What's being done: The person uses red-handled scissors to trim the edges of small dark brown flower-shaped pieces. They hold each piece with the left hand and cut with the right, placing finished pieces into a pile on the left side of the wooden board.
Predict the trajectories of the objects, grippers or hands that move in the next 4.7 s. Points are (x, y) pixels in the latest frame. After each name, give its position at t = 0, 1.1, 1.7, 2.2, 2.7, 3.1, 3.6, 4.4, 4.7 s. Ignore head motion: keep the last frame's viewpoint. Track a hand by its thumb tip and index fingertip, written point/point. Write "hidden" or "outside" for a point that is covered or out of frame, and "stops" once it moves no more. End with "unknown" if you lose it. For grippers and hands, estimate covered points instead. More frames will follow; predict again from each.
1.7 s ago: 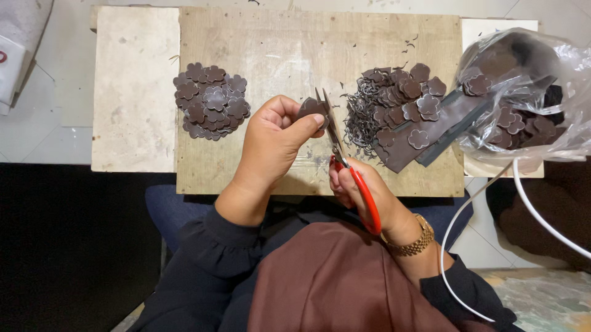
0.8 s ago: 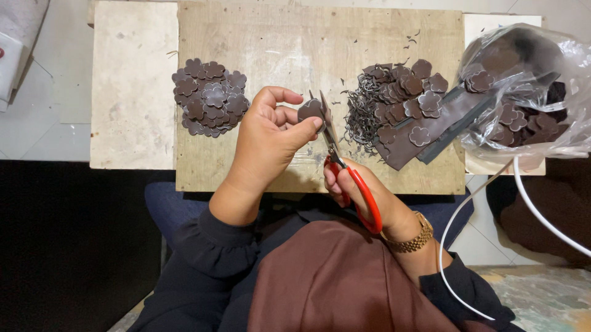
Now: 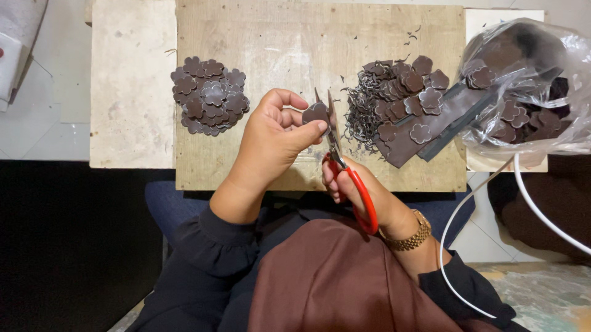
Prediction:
dark brown flower-shaped piece: (316, 115) (329, 123) (329, 124) (336, 127) (331, 126) (327, 126) (318, 124) (311, 123) (305, 123)
left hand: (320, 124)/(305, 106) (325, 125)/(323, 123) (327, 125)/(326, 126) (332, 129)/(327, 132) (328, 128)/(329, 122) (324, 121)/(327, 122) (316, 116)/(319, 117) (312, 115)/(313, 117) (310, 118)/(310, 121)
right hand: (341, 174)/(327, 181) (356, 180)/(321, 176) (356, 176)/(321, 177) (353, 168)/(329, 175) (351, 167)/(334, 178) (347, 166)/(336, 180) (343, 166)/(334, 180) (339, 167)/(333, 182) (339, 173)/(331, 186)

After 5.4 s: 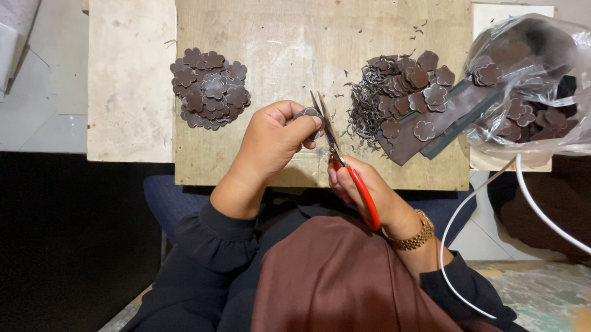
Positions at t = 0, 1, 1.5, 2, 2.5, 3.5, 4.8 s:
left hand: (316, 120)/(315, 125) (315, 116)/(312, 101) (317, 120)/(310, 106) (313, 120)/(306, 105) (312, 118)/(303, 102) (312, 125)/(300, 102) (319, 127)/(316, 124)

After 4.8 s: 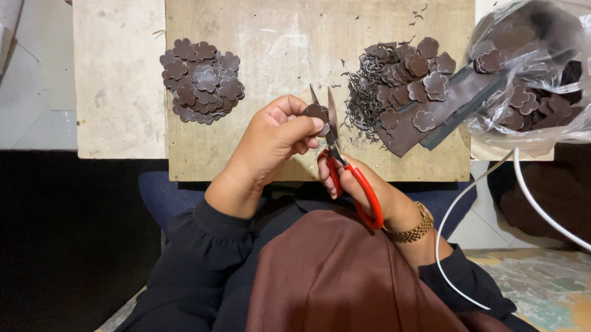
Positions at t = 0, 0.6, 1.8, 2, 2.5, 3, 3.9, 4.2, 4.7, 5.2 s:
dark brown flower-shaped piece: (317, 118) (320, 123) (321, 120) (317, 120) (312, 120) (311, 123) (302, 121) stops
left hand: (316, 120)/(313, 117) (322, 124)/(322, 122) (319, 122)/(316, 121) (316, 122)/(317, 116) (312, 117)/(314, 117) (312, 120)/(314, 118) (305, 119)/(307, 121) stops
right hand: (344, 169)/(323, 178) (345, 168)/(322, 172) (339, 163)/(332, 176) (340, 163)/(333, 176) (339, 163)/(330, 178) (338, 164)/(330, 181) stops

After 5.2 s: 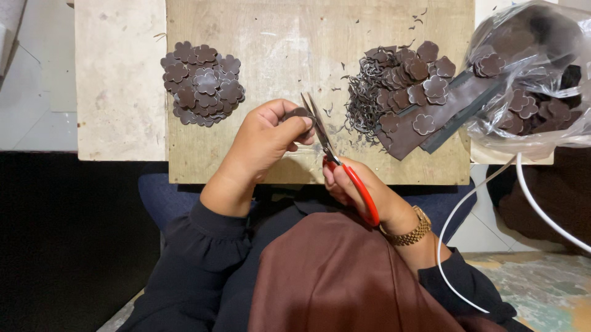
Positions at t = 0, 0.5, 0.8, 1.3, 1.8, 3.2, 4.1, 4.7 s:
dark brown flower-shaped piece: (299, 121) (300, 118) (299, 120) (303, 116) (303, 119) (305, 116) (310, 120) (316, 126)
left hand: (305, 121)/(306, 123) (307, 124)/(303, 120) (309, 126)/(305, 123) (306, 122)/(303, 116) (309, 124)/(302, 110) (307, 122)/(292, 106) (312, 128)/(299, 112) (317, 125)/(312, 123)

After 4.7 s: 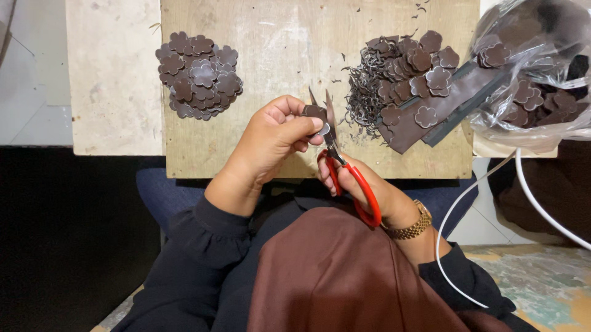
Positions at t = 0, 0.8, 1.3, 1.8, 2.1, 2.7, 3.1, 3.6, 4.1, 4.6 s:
red-handled scissors: (334, 152) (336, 148) (339, 146) (337, 148) (339, 143) (331, 150) (331, 150) (330, 150) (333, 146) (337, 140)
dark brown flower-shaped piece: (316, 119) (320, 122) (323, 120) (316, 119) (309, 118) (308, 123) (307, 122) (305, 121) (308, 121) (305, 107)
right hand: (342, 168)/(323, 177) (343, 161)/(323, 174) (343, 157)/(332, 172) (342, 161)/(334, 175) (345, 155)/(335, 171) (335, 163)/(328, 177) (335, 162)/(331, 179) (336, 165)/(326, 179) (330, 158)/(330, 174) (326, 162)/(326, 156)

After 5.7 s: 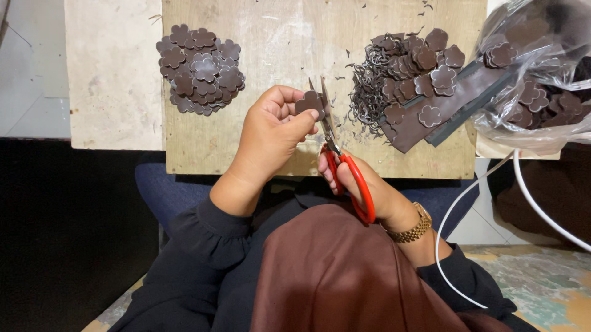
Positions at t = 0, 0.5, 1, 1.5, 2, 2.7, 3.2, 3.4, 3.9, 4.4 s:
dark brown flower-shaped piece: (310, 105) (311, 106) (309, 106) (311, 106) (311, 110) (314, 115) (317, 117) (322, 120) (324, 117) (328, 121)
left hand: (313, 112)/(308, 101) (313, 113)/(307, 100) (310, 112)/(306, 100) (309, 113)/(298, 94) (311, 118)/(298, 94) (317, 122)/(306, 104) (318, 121)/(311, 115) (321, 125)/(314, 124) (319, 121)/(318, 115) (326, 123)/(323, 122)
right hand: (340, 165)/(321, 171) (337, 163)/(325, 174) (342, 165)/(330, 179) (343, 166)/(330, 180) (343, 171)/(330, 181) (349, 175)/(324, 179) (353, 177)/(324, 178) (359, 178)/(321, 176) (364, 175)/(324, 179) (361, 168)/(320, 168)

